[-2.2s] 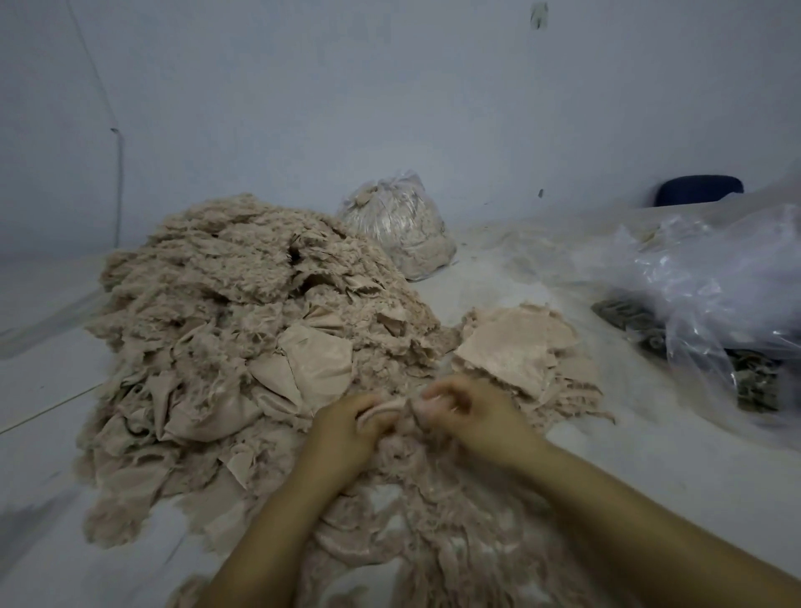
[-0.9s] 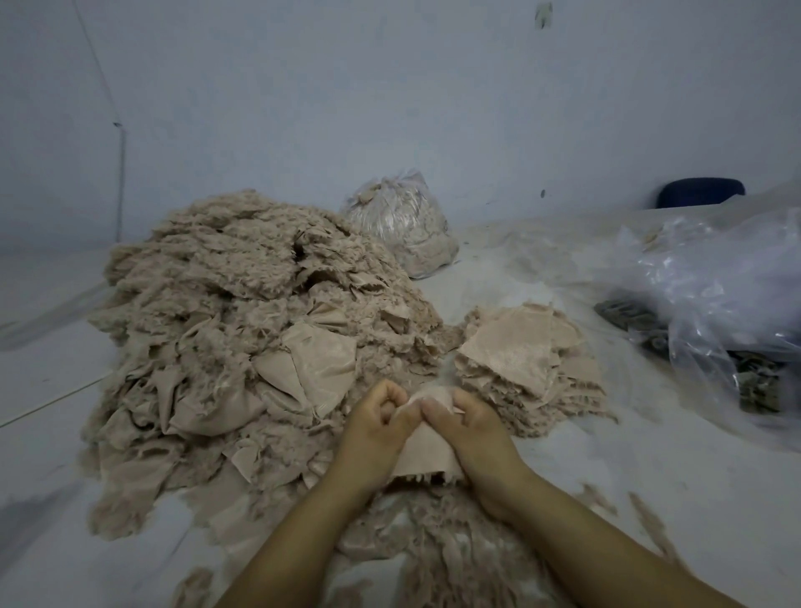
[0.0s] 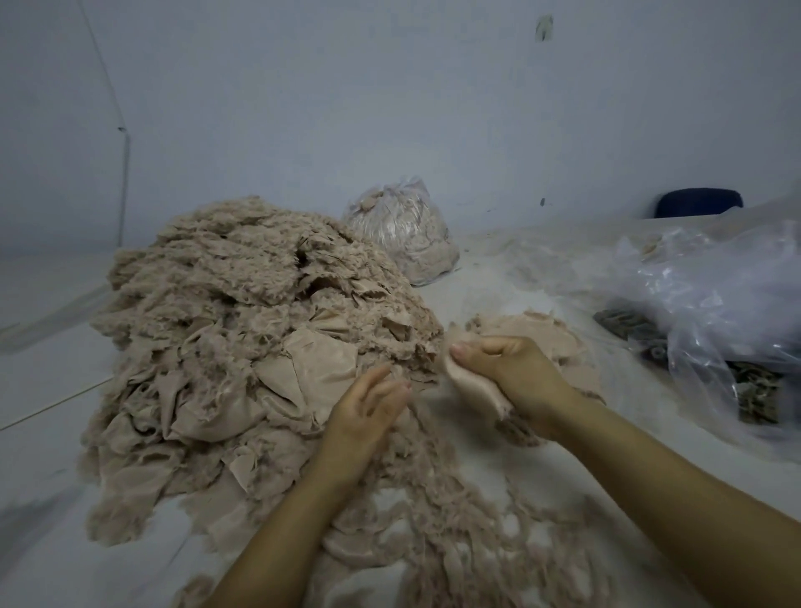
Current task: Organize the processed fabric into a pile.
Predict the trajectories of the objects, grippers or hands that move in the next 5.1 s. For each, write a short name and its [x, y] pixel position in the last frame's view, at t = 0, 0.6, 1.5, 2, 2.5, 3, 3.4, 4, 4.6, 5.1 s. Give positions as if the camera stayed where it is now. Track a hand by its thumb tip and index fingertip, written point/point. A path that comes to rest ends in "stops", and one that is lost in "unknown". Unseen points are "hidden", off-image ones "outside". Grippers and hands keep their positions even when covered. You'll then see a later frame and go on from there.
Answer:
beige fabric piece: [473, 382] [474, 393] [516, 345] [525, 345] stops
beige fabric piece: hidden hidden hidden hidden [408, 453] [435, 423] [461, 455] [435, 467] [380, 429] [406, 449]
tangle of frayed beige fabric strips: [451, 520] [443, 524] [460, 538] [421, 553] [441, 586] [439, 564] stops
left hand: [405, 393]/[398, 365] [378, 381]/[377, 409] [379, 430]/[401, 428] [366, 418]/[351, 447] [404, 413]/[406, 425] [403, 453]/[401, 421] [432, 404]/[434, 397] [416, 396]/[422, 410] [359, 376]/[369, 387] [396, 384]/[406, 398]
right hand: [449, 344]/[445, 364] [464, 358]/[453, 371] [491, 359]/[493, 344] [418, 569]/[400, 558] [443, 410]/[446, 421] [473, 418]/[465, 411] [463, 402]/[457, 408] [427, 424]/[431, 432] [417, 450]/[413, 438] [460, 387]/[439, 419]

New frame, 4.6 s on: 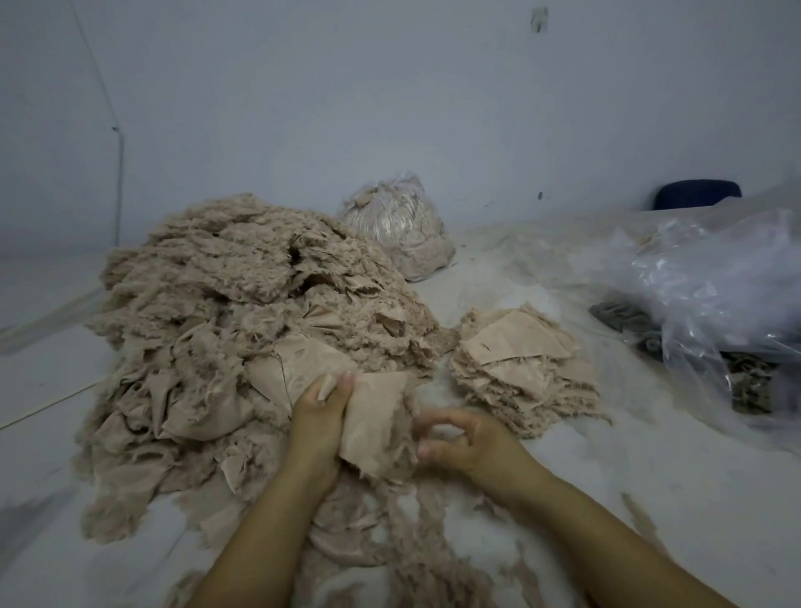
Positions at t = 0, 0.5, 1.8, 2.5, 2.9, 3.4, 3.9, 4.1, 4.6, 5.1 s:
beige fabric piece: [373, 424] [398, 444] [491, 337] [516, 347] stops
beige fabric piece: hidden hidden hidden [333, 475] [405, 431] [421, 425] [458, 435] [435, 468] [467, 430] [467, 399]
tangle of frayed beige fabric strips: [425, 552] [425, 552] [408, 512] outside [436, 600] [442, 555] [442, 555] [442, 555] [453, 552] [455, 553]
left hand: [352, 372]/[361, 382] [388, 378]/[398, 393] [355, 359]/[359, 386] [296, 449]/[311, 440] [393, 432]/[397, 419] [398, 391]/[395, 412] [445, 436]/[425, 447] [449, 412]/[450, 430] [437, 385]/[453, 414] [453, 403]/[443, 390]
right hand: [408, 444]/[405, 432] [452, 381]/[432, 413] [489, 287]/[499, 309] [399, 482]/[382, 466] [417, 436]/[423, 451] [439, 388]/[426, 396] [454, 395]/[442, 397] [419, 425]/[435, 459] [484, 377]/[472, 378] [479, 388]/[485, 394]

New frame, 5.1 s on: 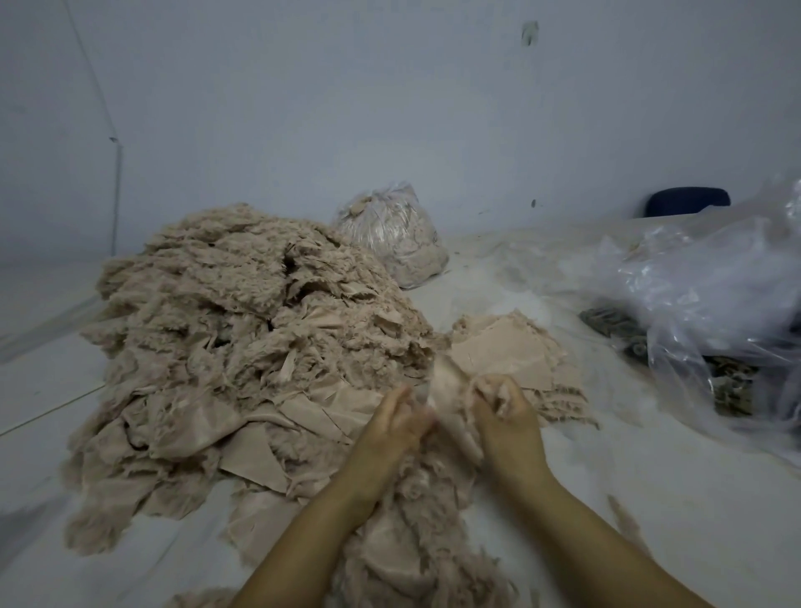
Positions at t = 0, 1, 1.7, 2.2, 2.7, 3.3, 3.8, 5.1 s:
beige fabric piece: [456, 404] [449, 378] [502, 365] stops
beige fabric piece: hidden hidden [381, 551] [381, 551] [397, 499] [477, 449] [520, 448] [547, 500]
tangle of frayed beige fabric strips: [438, 552] [434, 541] [440, 546] [436, 571] outside outside outside outside
left hand: [440, 408]/[432, 395] [414, 406]/[430, 393] [420, 427]/[433, 430] [380, 479]/[406, 459] [401, 413]/[395, 428] [474, 459]/[459, 448] [457, 476]/[442, 502] [451, 484]/[474, 492]
right hand: [468, 393]/[473, 399] [459, 340]/[455, 354] [423, 412]/[415, 395] [427, 424]/[421, 418] [436, 467]/[443, 481] [490, 415]/[484, 411] [534, 398]/[533, 409] [576, 460]/[590, 460]

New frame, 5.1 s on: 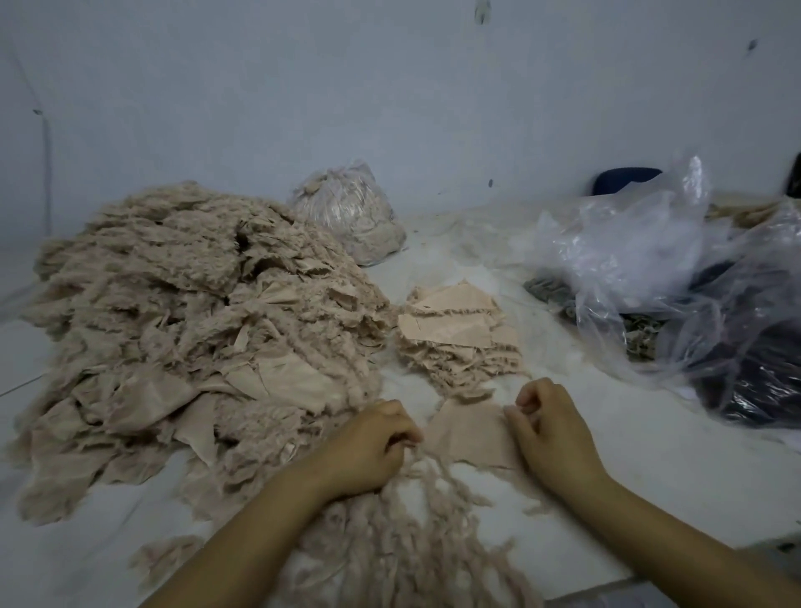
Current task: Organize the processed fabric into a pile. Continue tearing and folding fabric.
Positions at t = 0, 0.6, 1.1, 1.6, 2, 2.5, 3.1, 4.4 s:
beige fabric piece: [476, 434] [459, 449] [464, 461] stops
beige fabric piece: hidden hidden hidden [279, 454] [311, 423] [308, 485] [374, 417] [346, 415]
tangle of frayed beige fabric strips: [407, 545] [411, 569] [359, 560] [366, 572] [358, 563] [370, 566] [364, 553] [377, 567]
left hand: [401, 434]/[422, 440] [425, 495]/[394, 506] [293, 437]/[289, 432] [290, 397]/[281, 424] [308, 365]/[303, 397] [333, 403]/[333, 423] [313, 393]/[318, 444] [328, 388]/[327, 382]
right hand: [508, 405]/[519, 404] [468, 435]/[475, 420] [352, 543]/[360, 549] [345, 452]/[339, 465] [376, 392]/[368, 420] [346, 424]/[349, 406] [403, 373]/[401, 384] [406, 389]/[396, 400]

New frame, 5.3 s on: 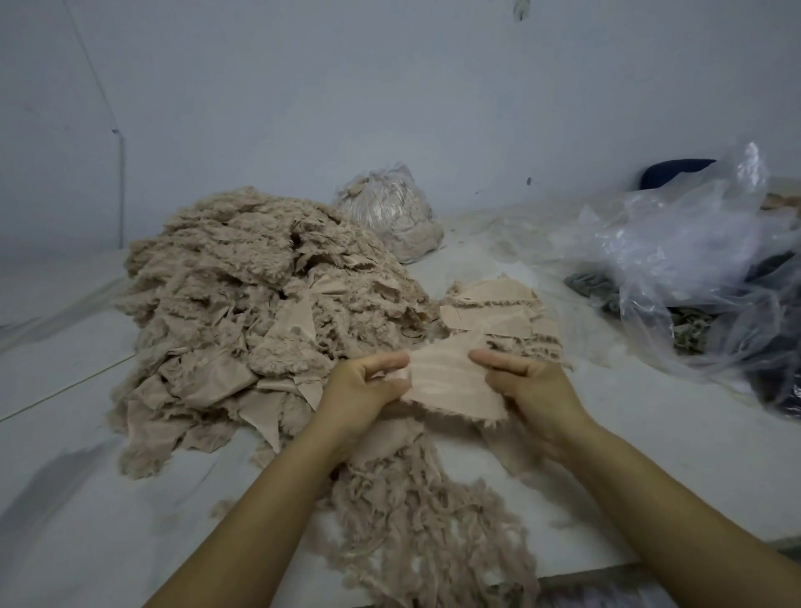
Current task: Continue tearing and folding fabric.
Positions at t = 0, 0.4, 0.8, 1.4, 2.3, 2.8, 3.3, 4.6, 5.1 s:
beige fabric piece: [453, 379] [492, 425] [522, 415] [522, 415] hidden hidden hidden hidden hidden
beige fabric piece: [386, 438] [391, 428] [367, 412] [413, 424] [504, 414] [524, 412] stops
beige fabric piece: hidden hidden hidden hidden hidden [349, 427] [365, 403] [370, 393] [413, 391]
left hand: [408, 382]/[412, 357] [394, 449]/[406, 394] [390, 434]/[389, 387] [363, 364]/[365, 362] [389, 377]/[385, 393] [330, 384]/[331, 398] [378, 387]/[373, 395] [358, 334]/[346, 322] [364, 334]/[366, 357]
right hand: [482, 380]/[468, 358] [478, 395]/[472, 394] [374, 401]/[392, 408] [419, 375]/[426, 378] [520, 355]/[527, 357] [384, 398]/[388, 400] [380, 356]/[382, 366] [389, 349]/[389, 358] [417, 340]/[421, 359]

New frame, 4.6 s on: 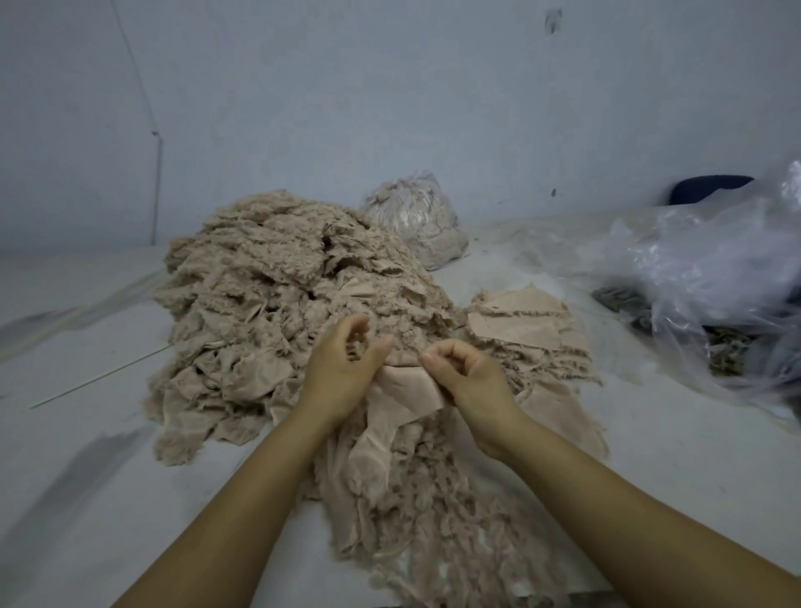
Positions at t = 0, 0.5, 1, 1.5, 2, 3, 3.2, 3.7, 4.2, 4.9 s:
beige fabric piece: [405, 395] [447, 396] [501, 381] [533, 416] [568, 407] [568, 407] [568, 407] [568, 407] [568, 407] hidden
beige fabric piece: hidden [428, 479] [428, 479] [428, 479] [407, 428] [422, 414] [424, 423] [453, 414] [459, 387] [523, 403]
tangle of frayed beige fabric strips: [457, 527] [467, 538] [472, 547] [466, 543] [466, 543] [466, 543] [466, 543] [467, 533] [459, 530] [459, 529]
left hand: [390, 336]/[378, 325] [395, 337]/[397, 360] [418, 377]/[416, 401] [440, 422]/[420, 440] [422, 383]/[424, 381] [416, 370]/[422, 352] [385, 346]/[400, 338] [364, 336]/[374, 340] [453, 396]/[450, 384] [409, 386]/[374, 411]
right hand: [421, 353]/[420, 361] [448, 345]/[451, 365] [515, 341]/[515, 360] [540, 383]/[549, 377] [415, 435]/[423, 386] [423, 355]/[396, 379] [422, 383]/[431, 390] [446, 351]/[445, 370] [457, 340]/[449, 354] [537, 364]/[533, 374]

